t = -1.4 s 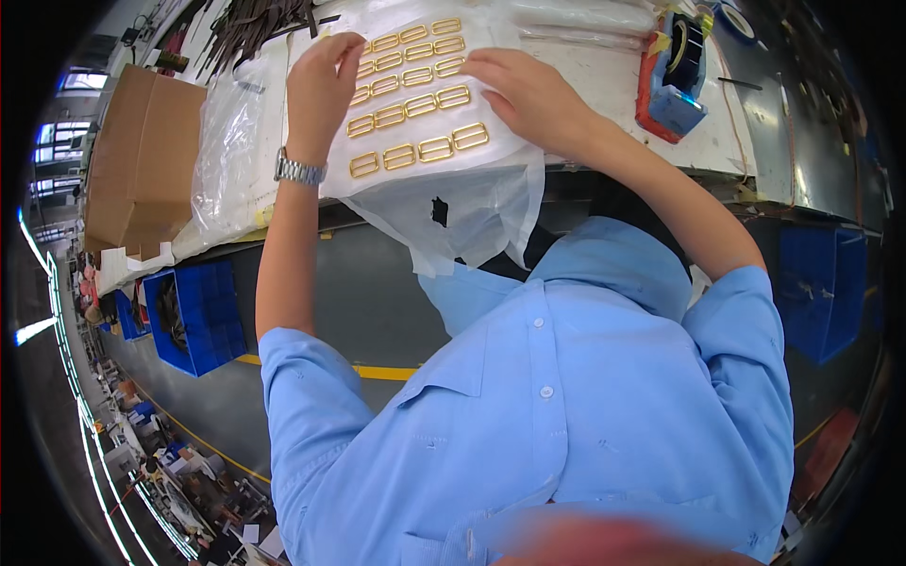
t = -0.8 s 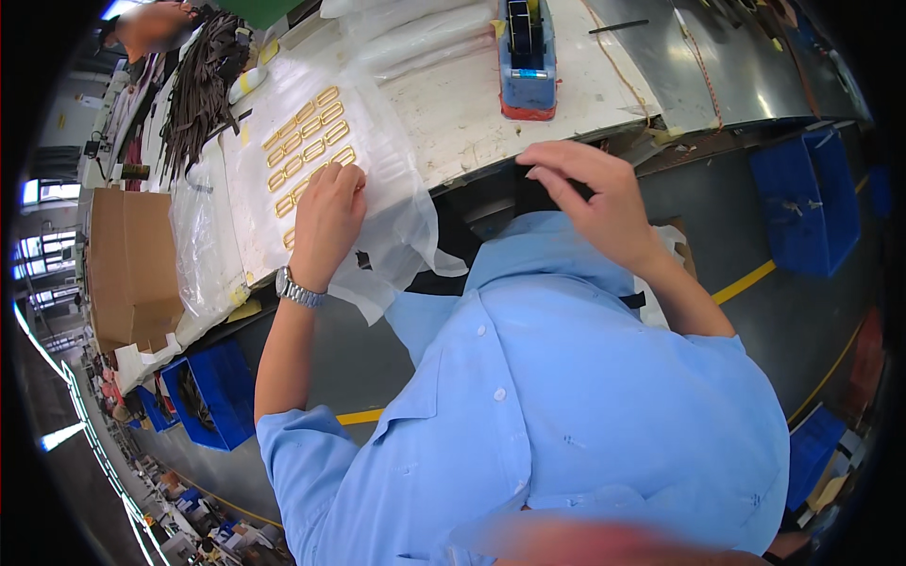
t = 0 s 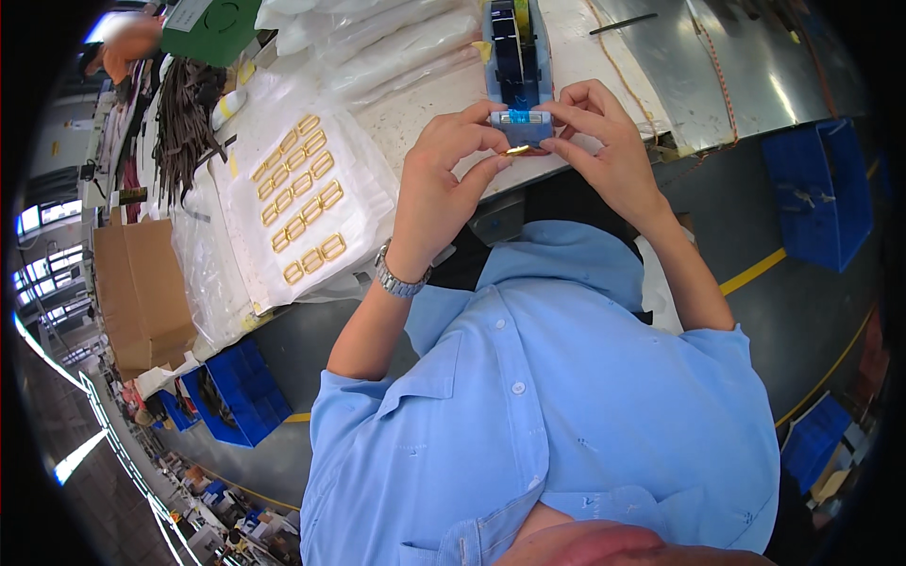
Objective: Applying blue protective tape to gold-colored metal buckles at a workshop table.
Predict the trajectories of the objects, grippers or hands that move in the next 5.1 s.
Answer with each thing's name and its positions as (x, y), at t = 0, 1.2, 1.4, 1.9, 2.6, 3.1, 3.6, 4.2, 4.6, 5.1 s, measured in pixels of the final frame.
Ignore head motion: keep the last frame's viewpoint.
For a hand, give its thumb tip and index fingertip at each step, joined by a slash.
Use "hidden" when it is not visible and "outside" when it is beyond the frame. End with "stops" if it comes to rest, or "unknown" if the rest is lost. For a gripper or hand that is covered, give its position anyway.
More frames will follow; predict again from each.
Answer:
gold metal buckle: (518, 149) (477, 180) (470, 174) (501, 199) (503, 204) (504, 195) (511, 184) (507, 188) (504, 178) (511, 165)
blue tape dispenser: (518, 74) (520, 111) stops
left hand: (504, 167)/(502, 148) (464, 184)/(469, 181) (452, 173)/(460, 175) (496, 187)/(497, 199) (511, 178)/(505, 191) (511, 176)/(505, 188) (517, 184)/(500, 188) (499, 179)/(509, 191) (495, 168)/(511, 190) (497, 185)/(492, 173)
right hand: (551, 143)/(541, 111) (523, 116)/(535, 126) (523, 152)/(537, 160) (518, 214)/(511, 223) (515, 222)/(508, 227) (503, 213)/(503, 218) (511, 213)/(507, 210) (512, 227)/(504, 225) (515, 198)/(525, 169) (509, 187)/(505, 168)

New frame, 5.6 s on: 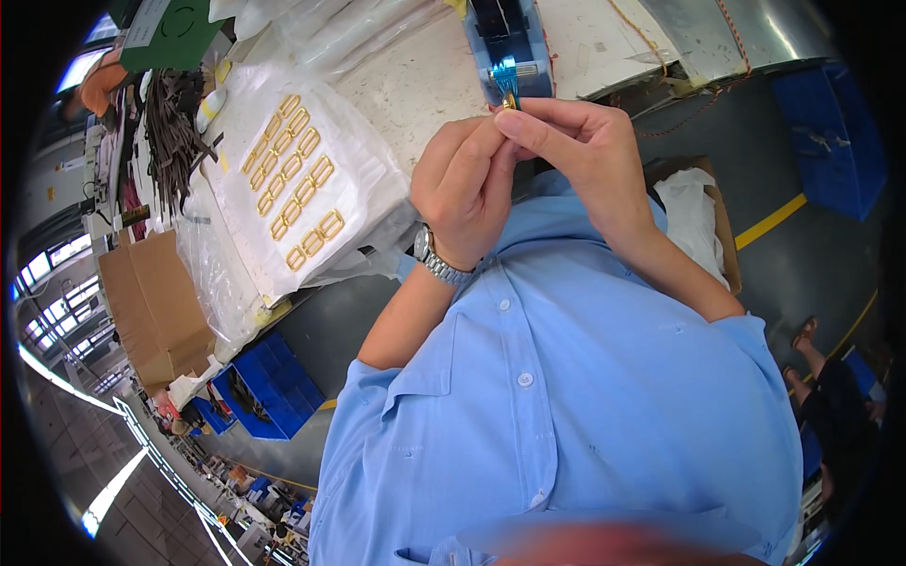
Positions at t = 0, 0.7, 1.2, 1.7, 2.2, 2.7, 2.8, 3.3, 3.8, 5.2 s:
gold metal buckle: (510, 106) (504, 125) (502, 114) (505, 115) (513, 123) (505, 121) (503, 119) (507, 120) (512, 130) (524, 162)
left hand: (503, 133)/(503, 121) (501, 116)/(503, 130) (497, 102)/(499, 119) (512, 143)/(503, 138) (518, 148)/(507, 123) (505, 149)/(497, 127) (507, 148)/(499, 126) (507, 143)/(499, 120) (516, 156)/(512, 138) (510, 162)/(510, 147)
right hand: (509, 121)/(503, 120) (523, 177)/(505, 155) (510, 125)/(493, 118) (517, 129)/(495, 123) (521, 134)/(501, 137) (508, 140)/(494, 131) (508, 140)/(496, 128) (506, 136)/(495, 125) (515, 145)/(500, 141) (543, 148)/(525, 147)

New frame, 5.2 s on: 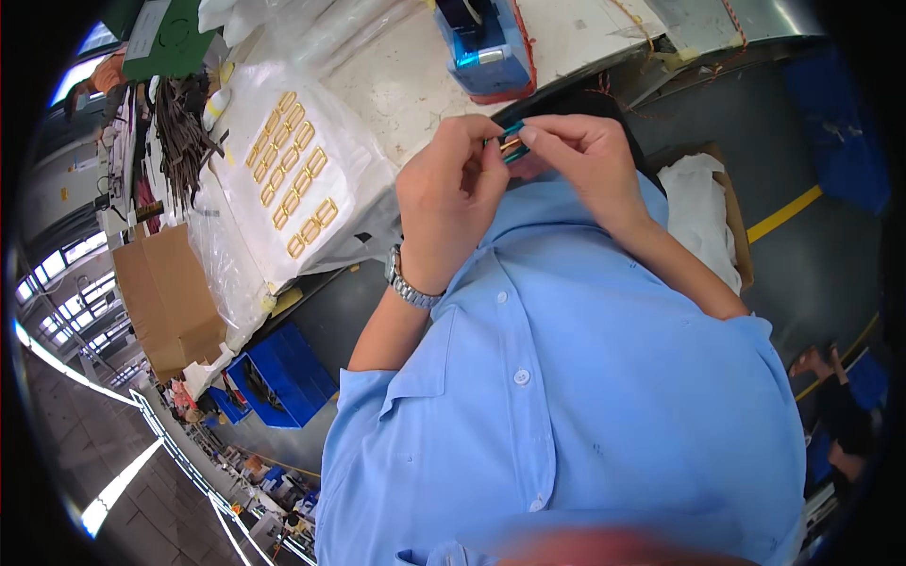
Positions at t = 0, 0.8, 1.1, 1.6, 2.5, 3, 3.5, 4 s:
gold metal buckle: (512, 143) (490, 139) (486, 140) (415, 95) (415, 95) (428, 118) (427, 162) (438, 147)
left hand: (491, 141)/(489, 125) (478, 150)/(466, 112) (468, 161)/(461, 120) (410, 108)/(398, 78) (392, 91)/(389, 81) (411, 118)/(405, 108) (415, 150)/(417, 134) (428, 143)/(428, 130)
right hand: (526, 126)/(509, 126) (501, 132)/(493, 129) (491, 132)/(480, 130) (555, 19)/(535, 25) (521, 68)/(509, 53) (450, 130)/(437, 135) (442, 156)/(435, 174) (451, 140)/(445, 163)

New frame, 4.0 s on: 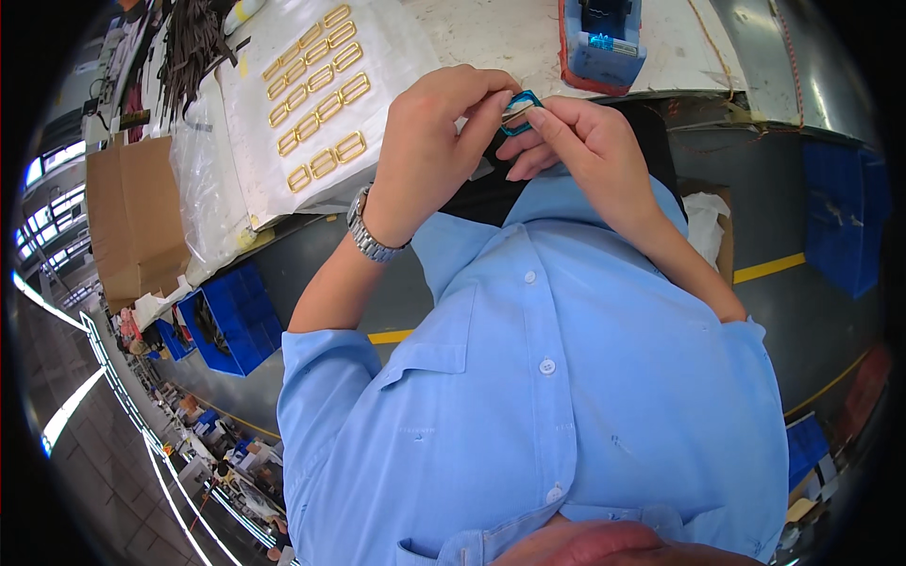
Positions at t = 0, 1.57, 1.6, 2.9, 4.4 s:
gold metal buckle: (520, 113) (499, 61) stops
gold metal buckle: (350, 147) (350, 147) (350, 147) (527, 65) (589, 148)
left hand: (506, 106)/(510, 92) (347, 115)/(341, 103) (345, 125)/(340, 114) (517, 70)/(519, 65) (592, 138)/(581, 147)
right hand: (536, 111)/(515, 132) (665, 103)/(638, 101) (681, 94)/(655, 88) (594, 31)/(595, 30) (592, 178)/(571, 156)

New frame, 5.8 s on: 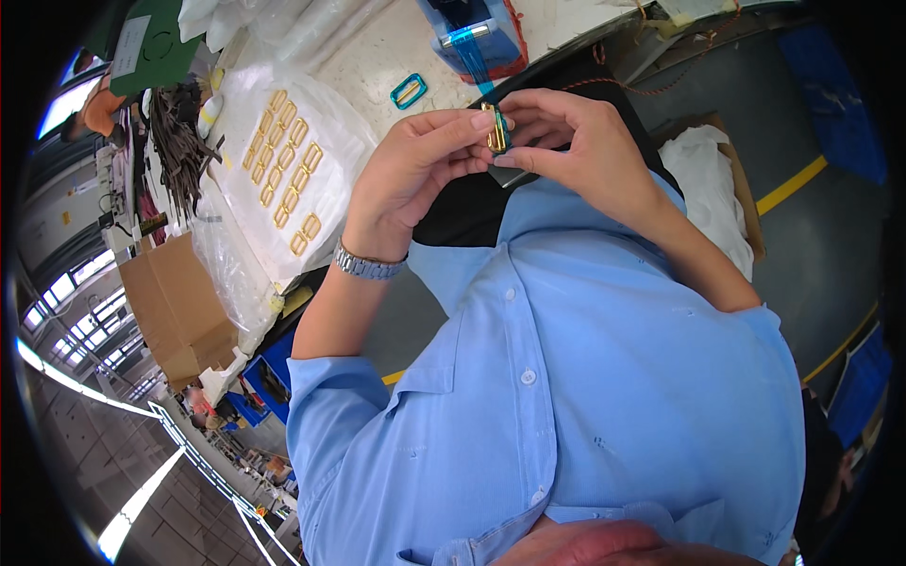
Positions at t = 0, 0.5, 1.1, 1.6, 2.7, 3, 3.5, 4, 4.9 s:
gold metal buckle: (495, 129) (483, 104) (492, 95) (492, 111) (480, 101) (477, 96) (475, 84) stops
left hand: (474, 117)/(492, 125) (471, 90)/(486, 106) (503, 133)/(493, 119) (499, 143)/(494, 129) (469, 88)/(475, 110) (469, 77)/(468, 105) (462, 59)/(462, 91) (474, 63)/(463, 96) (484, 109)/(471, 86)
right hand: (512, 157)/(504, 119) (484, 142)/(472, 89) (500, 118)/(487, 94) (495, 129)/(482, 114) (503, 137)/(489, 82) (481, 133)/(461, 76) (474, 112)/(462, 67) (471, 115)/(459, 74) (474, 102)/(454, 66)

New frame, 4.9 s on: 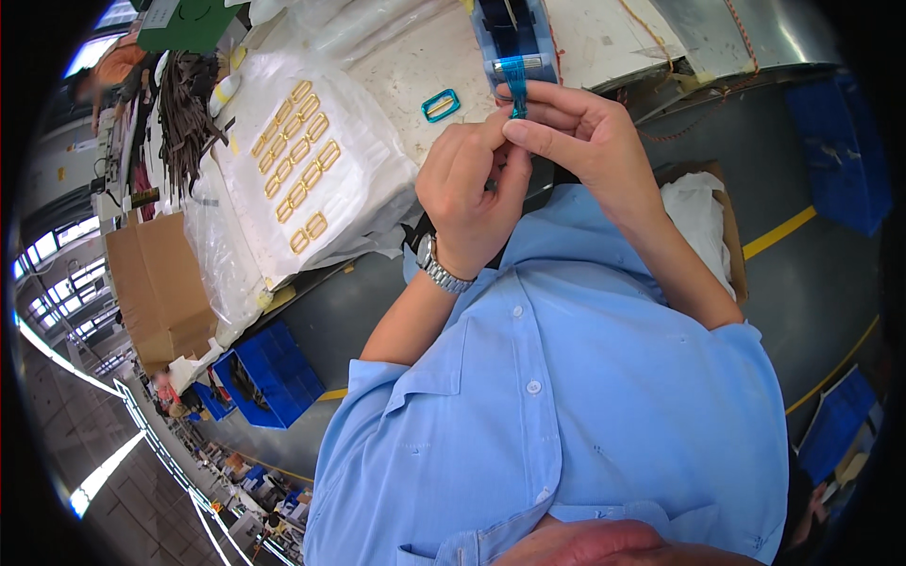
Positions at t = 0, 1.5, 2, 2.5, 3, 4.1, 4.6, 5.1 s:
gold metal buckle: (517, 116) (510, 163) (462, 124) (444, 98) stops
gold metal buckle: (316, 225) (316, 225) (316, 225) (316, 225) (319, 221) (466, 141) (514, 178) (524, 174)
left hand: (519, 138)/(514, 114) (489, 166)/(511, 172) (460, 145)/(455, 113) (444, 115)/(429, 94) (315, 201)/(311, 198) (451, 143)/(460, 142) (510, 169)/(512, 177) (525, 164)/(524, 173)
right hand: (515, 130)/(498, 91) (531, 158)/(518, 161) (517, 143)/(503, 153) (537, 173)/(520, 175) (632, 71)/(606, 58) (542, 162)/(534, 159) (536, 205)/(524, 200) (528, 201)/(517, 191)

